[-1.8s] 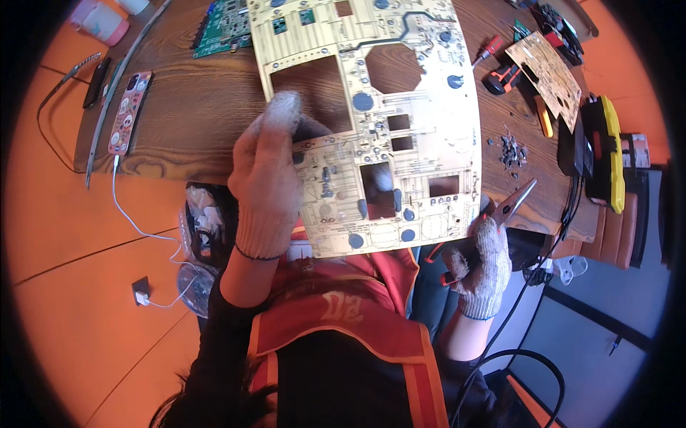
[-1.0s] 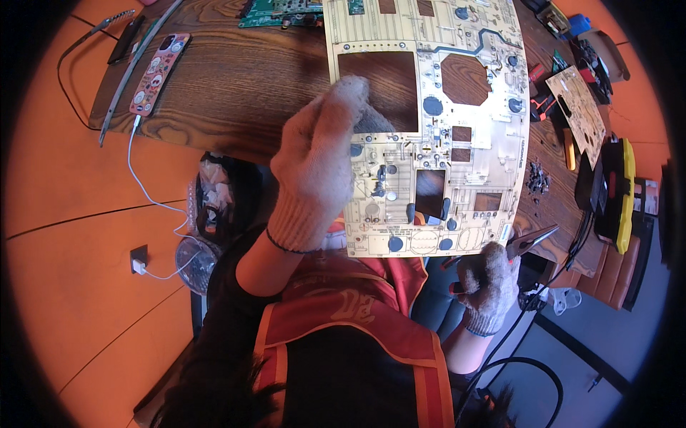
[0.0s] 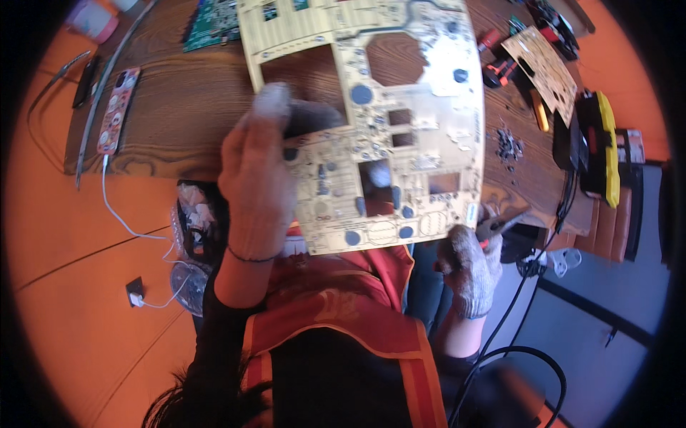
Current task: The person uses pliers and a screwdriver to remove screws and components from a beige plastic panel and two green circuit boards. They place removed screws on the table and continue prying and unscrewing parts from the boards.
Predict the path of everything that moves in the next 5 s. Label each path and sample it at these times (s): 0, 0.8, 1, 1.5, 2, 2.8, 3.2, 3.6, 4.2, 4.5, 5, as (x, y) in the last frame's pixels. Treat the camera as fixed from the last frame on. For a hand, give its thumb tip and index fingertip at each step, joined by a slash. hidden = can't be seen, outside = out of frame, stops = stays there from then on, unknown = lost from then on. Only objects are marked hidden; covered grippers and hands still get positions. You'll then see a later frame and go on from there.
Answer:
large beige circuit board with cutouts: (370, 105) (362, 102) (362, 103) (371, 110) (377, 114) (379, 117) (334, 102) (529, 36) (542, 67) stops
red and black needle-nose pliers: (482, 233) (475, 235) (468, 234) (468, 242) (460, 243) (455, 244) (454, 241) (549, 171) (555, 160) (523, 204) (522, 215)
left hand: (264, 101)/(285, 97) (274, 84)/(312, 105) (277, 89)/(314, 111) (277, 103)/(319, 127) (297, 130)/(308, 125) (294, 129)/(308, 127) (223, 113)/(264, 114) (192, 121)/(238, 117) (198, 127)/(231, 131) (195, 125)/(241, 131) (218, 111)/(269, 119)
right hand: (453, 230)/(461, 203) (450, 237)/(444, 203) (438, 231)/(436, 203) (443, 235)/(431, 216) (435, 242)/(428, 235) (429, 242)/(423, 232) (421, 243)/(413, 238) (556, 145)/(539, 142) (571, 138)/(557, 134) (548, 193)/(540, 176) (550, 201)/(545, 185)

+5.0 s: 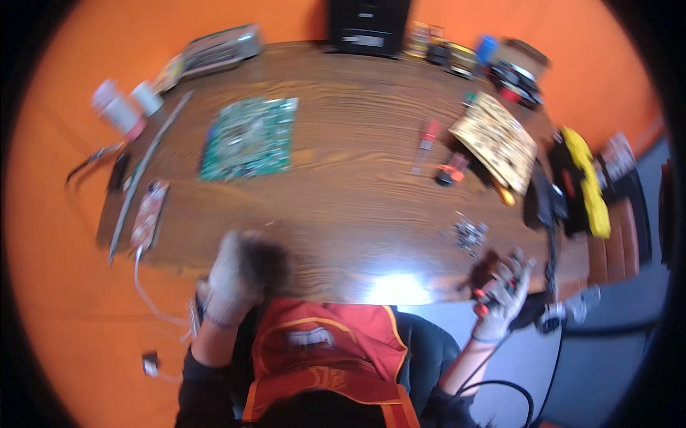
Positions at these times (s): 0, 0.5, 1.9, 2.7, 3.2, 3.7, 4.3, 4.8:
red and black needle-nose pliers: (501, 287) (506, 284) (503, 277) (453, 235) (425, 161) (434, 155) (426, 157) (419, 148)
green circuit board with pink sticker: (242, 133) (242, 133) (253, 121) (303, 125) (340, 140) (376, 158) (339, 159) (336, 155)
left hand: (228, 236)/(265, 243) (218, 146)/(209, 139) (277, 130)/(235, 113) (233, 130)/(336, 110) (331, 195)/(338, 120) (311, 164)/(305, 127) (297, 152)/(308, 154) (286, 142)/(308, 145)
right hand: (527, 264)/(517, 252) (532, 262)/(520, 246) (531, 258)/(520, 243) (428, 229)/(429, 215) (385, 169)/(386, 161) (412, 155)/(410, 152) (398, 157)/(403, 148) (397, 163)/(405, 138)

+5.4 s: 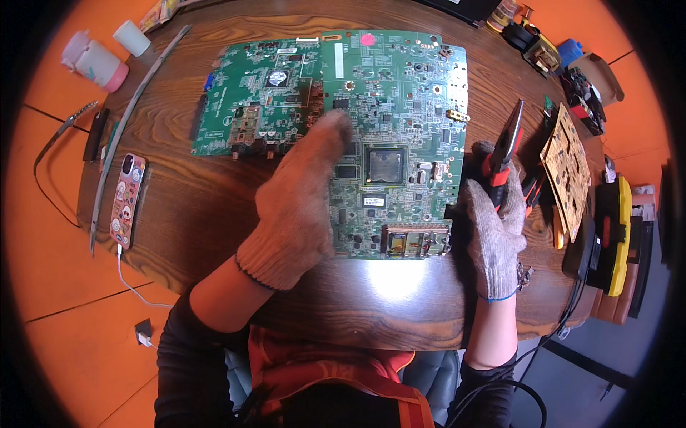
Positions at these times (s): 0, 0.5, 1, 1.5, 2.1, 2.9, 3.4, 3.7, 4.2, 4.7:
red and black needle-nose pliers: (499, 166) (498, 167) (498, 168) (497, 167) (494, 167) (494, 167) (487, 170) (486, 172) (489, 172) (493, 172)
green circuit board with pink sticker: (392, 146) (398, 145) (404, 141) (418, 144) (411, 145) (406, 146) (390, 150) (391, 149) (401, 148) (409, 144)
left hand: (327, 119)/(368, 113) (300, 102)/(384, 88) (314, 124)/(359, 118) (343, 164)/(359, 144) (357, 170)/(354, 138) (339, 164)/(346, 137) (323, 149)/(345, 130) (311, 140)/(338, 129) (337, 162)/(339, 134) (312, 129)/(357, 115)
right hand: (465, 182)/(481, 147) (467, 182)/(482, 147) (466, 183)/(480, 151) (464, 183)/(478, 151) (466, 181)/(482, 148) (466, 180)/(484, 147) (457, 188)/(470, 153) (457, 193)/(468, 156) (462, 198)/(474, 157) (465, 195)/(481, 152)

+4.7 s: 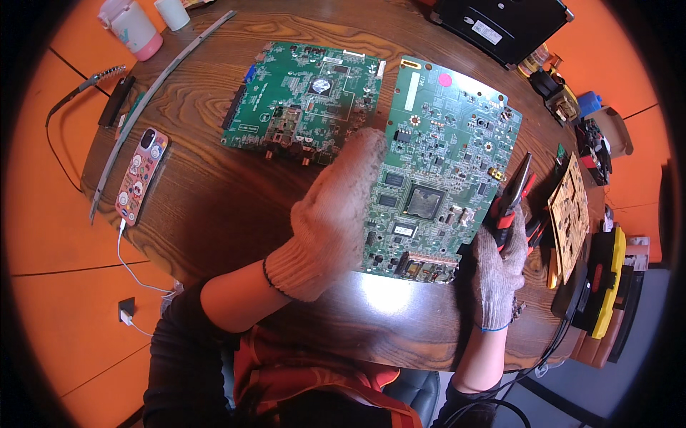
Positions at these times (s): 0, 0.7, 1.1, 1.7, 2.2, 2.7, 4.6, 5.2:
red and black needle-nose pliers: (506, 211) (516, 208) (520, 203) (459, 196) (448, 236) stops
green circuit board with pink sticker: (437, 174) (442, 198) (444, 203) (329, 100) (388, 143) (399, 234) (456, 308) (450, 324)
red-handled flat screwdriver: (525, 188) (525, 188) (525, 188) (525, 188) (503, 204) (565, 197) (459, 384) (475, 368)
left hand: (359, 146)/(402, 140) (379, 153)/(429, 166) (387, 162)/(420, 170) (302, 82)/(340, 81) (371, 113)/(406, 124) (404, 240)/(411, 186) (406, 305)/(440, 292) (409, 319)/(452, 315)
right hand: (476, 228)/(497, 191) (469, 226)/(487, 193) (469, 224)/(486, 193) (436, 199)/(463, 186) (518, 161)/(534, 165) (612, 194)/(607, 183) outside outside

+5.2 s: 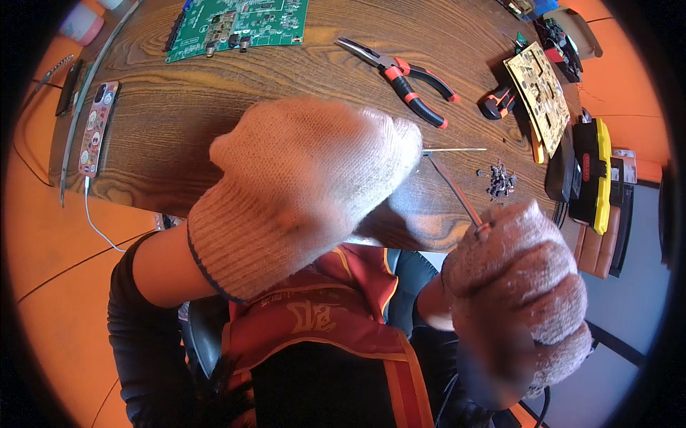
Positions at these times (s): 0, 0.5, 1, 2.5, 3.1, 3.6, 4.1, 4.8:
green circuit board with pink sticker: (427, 152) (423, 145) (409, 169) (326, 204) (335, 185) (334, 191) (323, 198) (323, 198)
red-handled flat screwdriver: (478, 223) (472, 167) (493, 151) (552, 208) (466, 203) (435, 225) (438, 224) (437, 247)
left hand: (375, 158)/(423, 136) (377, 143)/(386, 129) (366, 125)/(401, 95) (321, 182)/(326, 115) (337, 173)/(349, 107) (334, 169)/(353, 110) (256, 70)/(283, 72) (281, 232)/(291, 238)
right hand: (477, 369)/(494, 355) (525, 283)/(556, 292) (619, 173)/(590, 186) (597, 260)/(612, 223) (495, 217)/(520, 202) (433, 256)/(460, 233) (438, 254)/(456, 233) (440, 273)/(449, 250)

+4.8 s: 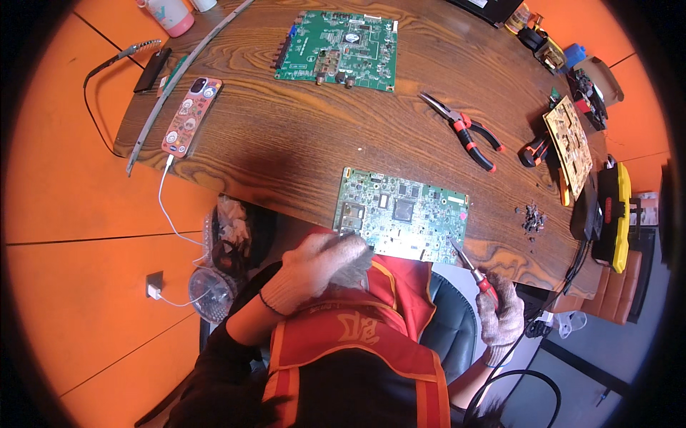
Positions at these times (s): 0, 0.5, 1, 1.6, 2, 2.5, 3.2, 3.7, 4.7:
green circuit board with pink sticker: (402, 217) (395, 227) (396, 226) (414, 219) (430, 234) (440, 252) (436, 261) (429, 267) (413, 298)
red-handled flat screwdriver: (477, 276) (466, 265) (443, 268) (500, 264) (509, 274) (503, 277) (497, 275) (516, 270) (493, 197)
left hand: (358, 242)/(361, 252) (337, 250)/(350, 242) (365, 236)/(370, 227) (367, 218)/(366, 199) (384, 221)/(386, 198) (397, 232)/(401, 217) (402, 248)/(410, 228) (394, 226)/(406, 218) (381, 223)/(398, 228)
right hand: (479, 296)/(487, 278) (462, 289)/(476, 270) (447, 288)/(457, 269) (492, 291)/(508, 269) (499, 300)/(520, 280) (493, 303)/(514, 283) (487, 301)/(510, 277) (504, 291)/(520, 273) (491, 223)/(510, 203)

